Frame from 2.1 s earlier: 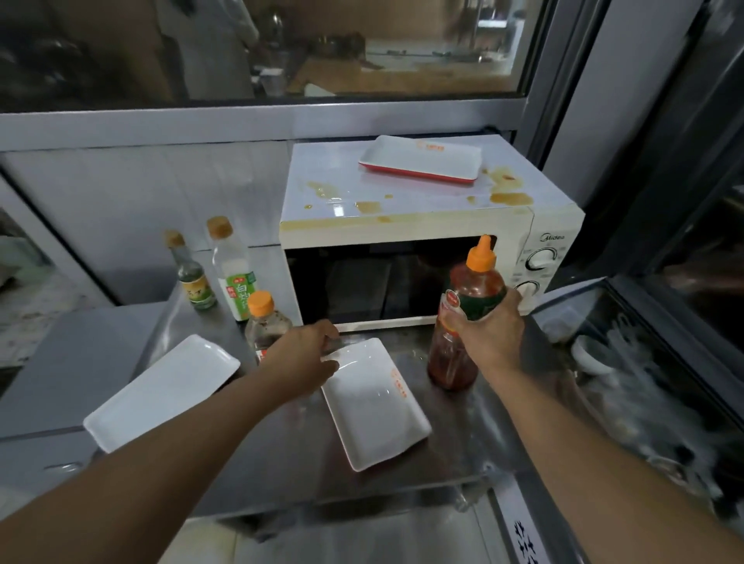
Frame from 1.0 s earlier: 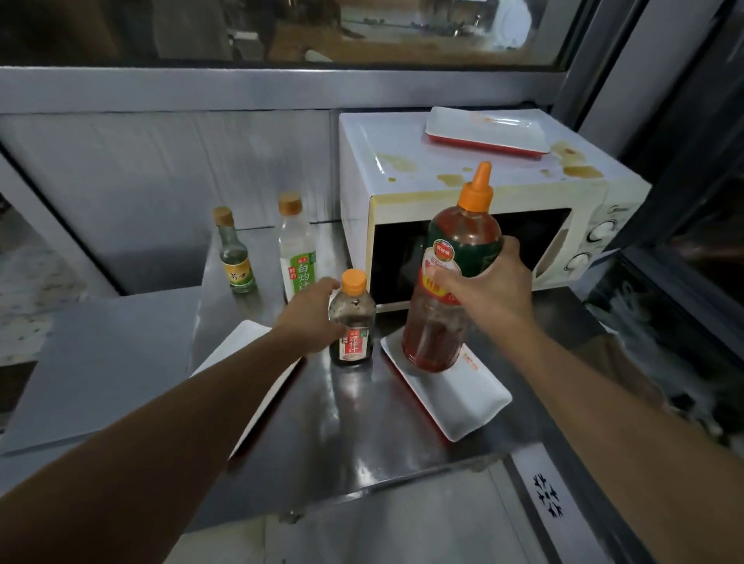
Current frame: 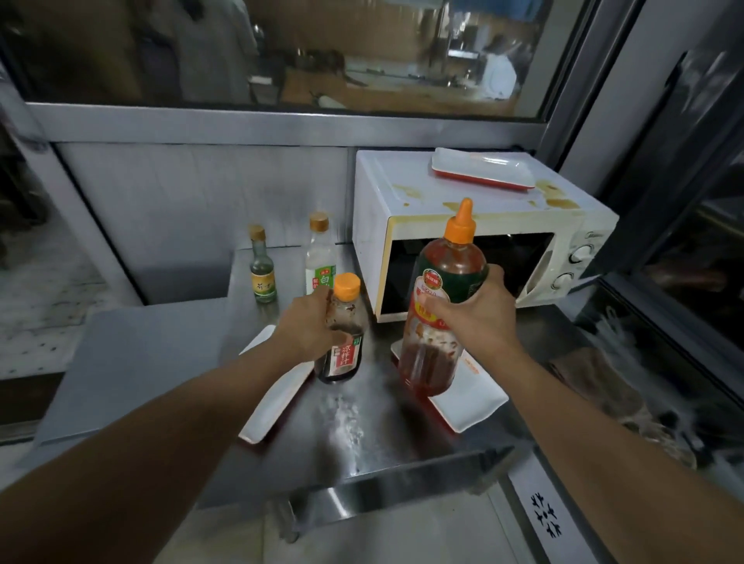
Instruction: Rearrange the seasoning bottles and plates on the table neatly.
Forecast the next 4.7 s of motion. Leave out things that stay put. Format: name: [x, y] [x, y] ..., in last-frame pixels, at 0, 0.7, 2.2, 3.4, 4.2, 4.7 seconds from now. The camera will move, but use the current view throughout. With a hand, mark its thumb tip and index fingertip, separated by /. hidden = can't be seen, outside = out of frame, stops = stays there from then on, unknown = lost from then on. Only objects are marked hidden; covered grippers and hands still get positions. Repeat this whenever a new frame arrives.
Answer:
large red ketchup squeeze bottle with orange nozzle: [442, 308] [366, 308] [314, 117] [337, 206] stops
dark sauce bottle with orange cap and red label: [341, 329] [187, 355] [227, 138] [275, 200] stops
left hand: [349, 338]/[335, 297] [202, 350]/[169, 303] [236, 133]/[221, 110] [279, 202]/[275, 185] [284, 203]/[281, 186] [284, 203]/[282, 184]
right hand: [422, 298]/[463, 268] [329, 288]/[390, 251] [287, 80]/[328, 71] [317, 195]/[344, 179] [321, 193]/[344, 177] [332, 159]/[351, 153]

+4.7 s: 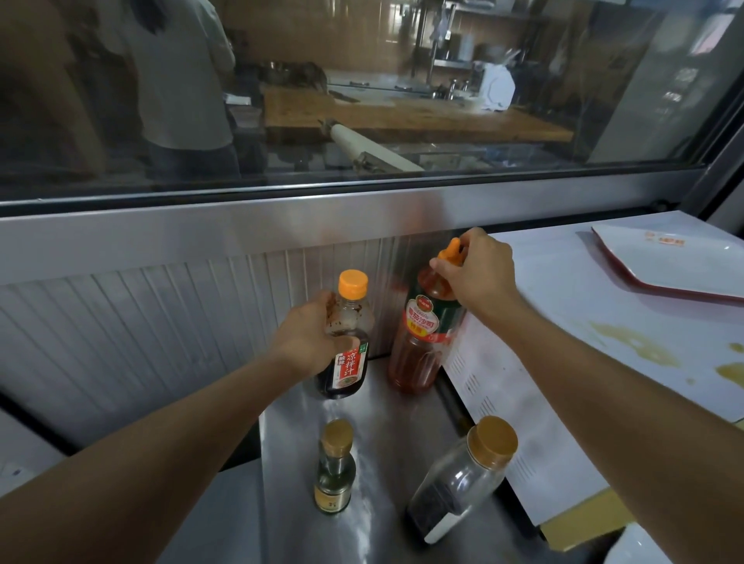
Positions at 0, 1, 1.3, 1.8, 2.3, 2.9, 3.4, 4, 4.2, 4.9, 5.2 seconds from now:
dark sauce bottle with orange cap and red label: [346, 335] [375, 337] [374, 337] [377, 340] stops
clear bottle with gold cap and green-white label: [458, 483] [458, 483] [458, 483] [458, 483] [458, 483] [458, 483] [458, 483] [454, 485] [448, 473] [331, 360] [321, 352]
small green bottle with yellow label: [335, 470] [335, 470] [335, 470] [335, 470] [335, 470] [335, 470] [335, 470] [335, 464] [333, 461] [250, 418] [245, 408]
left hand: [356, 339]/[344, 301] [383, 340]/[370, 305] [383, 339]/[367, 309] [382, 344]/[367, 311] [371, 351]/[347, 308] [359, 403]/[341, 347] [332, 503]/[300, 416] [349, 469]/[330, 433] [342, 455]/[331, 440] [252, 402]/[233, 394] [245, 390]/[228, 381]
right hand: [430, 256]/[458, 241] [458, 282]/[485, 235] [460, 294]/[487, 242] [458, 305]/[480, 251] [455, 331]/[464, 275] [517, 402]/[493, 310] [500, 549]/[498, 413] [435, 511]/[472, 446] [429, 494]/[465, 438] [309, 366]/[350, 328] [300, 356]/[343, 330]

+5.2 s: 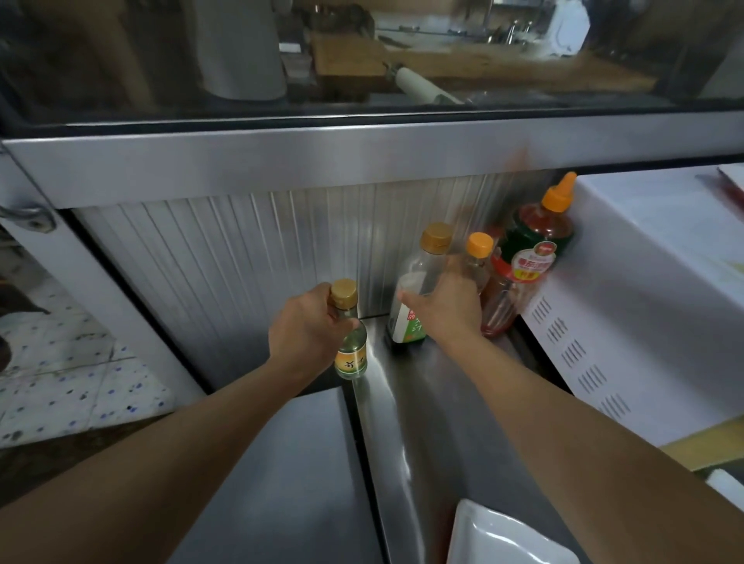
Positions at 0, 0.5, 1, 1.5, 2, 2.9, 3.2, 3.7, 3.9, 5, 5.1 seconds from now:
clear bottle with gold cap and green-white label: [417, 287] [417, 286] [419, 277] stops
small green bottle with yellow label: [349, 333] [351, 331] [351, 322] [369, 306] [379, 294] stops
left hand: [355, 314]/[338, 306] [360, 314]/[345, 304] [358, 307]/[344, 295] [374, 293]/[362, 283] [386, 282]/[374, 273] [381, 310]/[362, 278] [396, 383]/[382, 333] [471, 499]/[456, 419] [495, 537]/[471, 442] outside outside
right hand: [399, 289]/[437, 268] [410, 326]/[447, 292] [394, 329]/[426, 324] [397, 318]/[431, 316] [416, 350]/[450, 323] [426, 383]/[444, 331] [451, 416]/[466, 350] [566, 539]/[600, 462] outside/[637, 489] outside outside

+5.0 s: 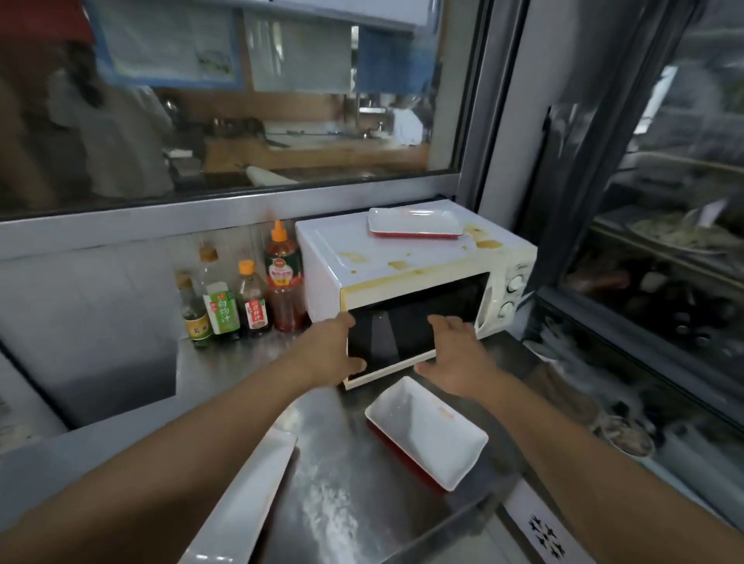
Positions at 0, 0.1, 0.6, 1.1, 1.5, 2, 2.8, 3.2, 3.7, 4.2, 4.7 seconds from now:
white rectangular plate with red underside: [415, 222] [415, 222] [415, 222] [411, 225] [410, 225] [417, 220] [437, 387] [432, 422] [426, 429] [425, 432] [387, 440]
white rectangular plate with red underside: [425, 431] [425, 431] [425, 431] [425, 431] [425, 431] [425, 431] [425, 431] [425, 431] [425, 431] [420, 442] [382, 447]
left hand: [363, 360]/[352, 316] [373, 339]/[361, 297] [387, 246]/[369, 224] [372, 222]/[360, 216] [364, 229]/[361, 227] [362, 219]/[355, 210] [364, 379]/[374, 366] [364, 406]/[381, 393] [365, 406]/[376, 390] [361, 415]/[370, 403] [319, 460]/[323, 448]
right hand: [413, 362]/[429, 315] [417, 338]/[439, 295] [450, 237]/[466, 219] [445, 216]/[456, 211] [452, 222]/[455, 223] [472, 214]/[473, 215] [505, 387]/[512, 380] [490, 434]/[501, 433] [472, 453]/[485, 444] [472, 451]/[483, 434] [446, 428]/[438, 410]

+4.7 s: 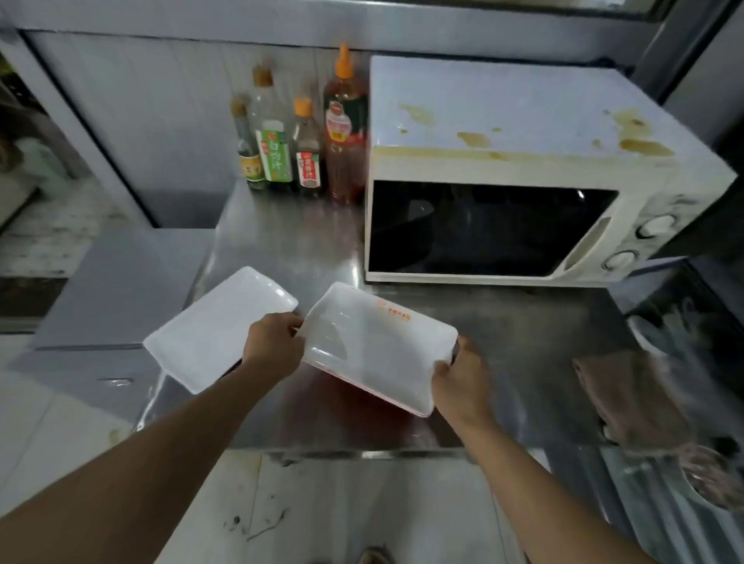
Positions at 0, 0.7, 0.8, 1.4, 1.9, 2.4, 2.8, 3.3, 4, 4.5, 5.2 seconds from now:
white rectangular plate with red underside: [377, 347] [223, 324] [220, 320] [224, 323] [224, 323] [241, 248] [251, 207] [261, 208] stops
white rectangular plate with red underside: [375, 351] [236, 328] [234, 324] [234, 328] [229, 329] [245, 256] [254, 215] [264, 214] [263, 207] stops
white rectangular plate with red underside: [219, 328] [219, 328] [219, 328] [219, 328] [227, 328] [245, 254] [251, 213] [260, 214] stops
left hand: [296, 334]/[308, 325] [153, 384]/[151, 383] [156, 375]/[153, 374] [187, 385]/[168, 382] [185, 377]/[168, 381] [182, 289]/[185, 287] [190, 225]/[198, 230] [209, 215]/[213, 216] [218, 216]/[210, 211] [222, 221]/[217, 195] [263, 308]/[243, 265]
right hand: [446, 364]/[448, 342] [290, 280]/[283, 269] [284, 275]/[276, 267] [275, 275]/[261, 271] [277, 288]/[278, 288] [299, 230]/[306, 228] [308, 205]/[315, 205] [308, 213]/[313, 213] [294, 218]/[312, 204] [279, 241]/[290, 207] [337, 295]/[339, 244]

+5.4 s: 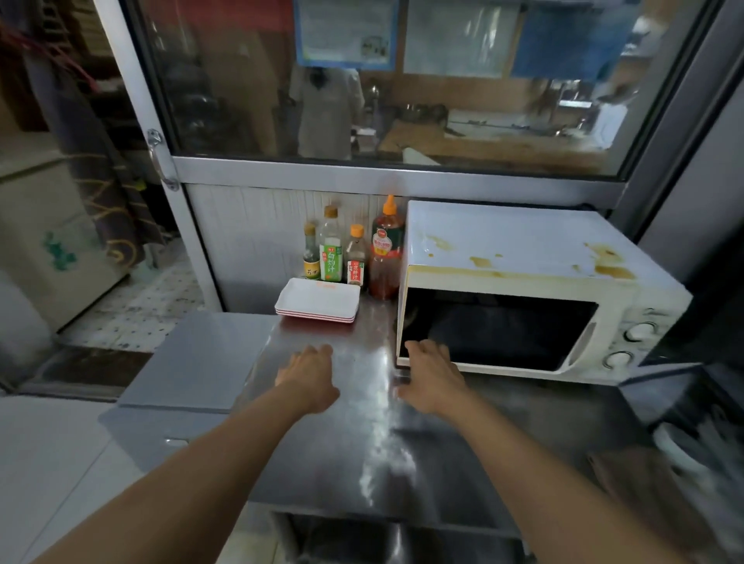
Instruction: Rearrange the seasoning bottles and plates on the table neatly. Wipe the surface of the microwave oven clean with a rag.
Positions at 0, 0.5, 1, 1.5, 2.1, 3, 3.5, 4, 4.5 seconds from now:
brown cloth rag: [645, 494] [645, 494] [645, 494] [647, 497] [639, 503] [686, 348] [691, 260] [651, 274] [601, 240]
left hand: [337, 387]/[327, 349] [409, 419]/[406, 377] [564, 480]/[556, 428] [601, 494]/[580, 457] [581, 474]/[565, 439] [652, 306]/[651, 306] [670, 267]/[662, 259] [567, 247]/[569, 235] [554, 239]/[554, 230]
right hand: [398, 383]/[407, 348] [484, 435]/[515, 394] [682, 515]/[714, 471] [648, 491]/[669, 457] [650, 491]/[645, 478] [718, 348]/[718, 317] [713, 237]/[691, 224] [614, 277]/[602, 256] [582, 237]/[574, 224]

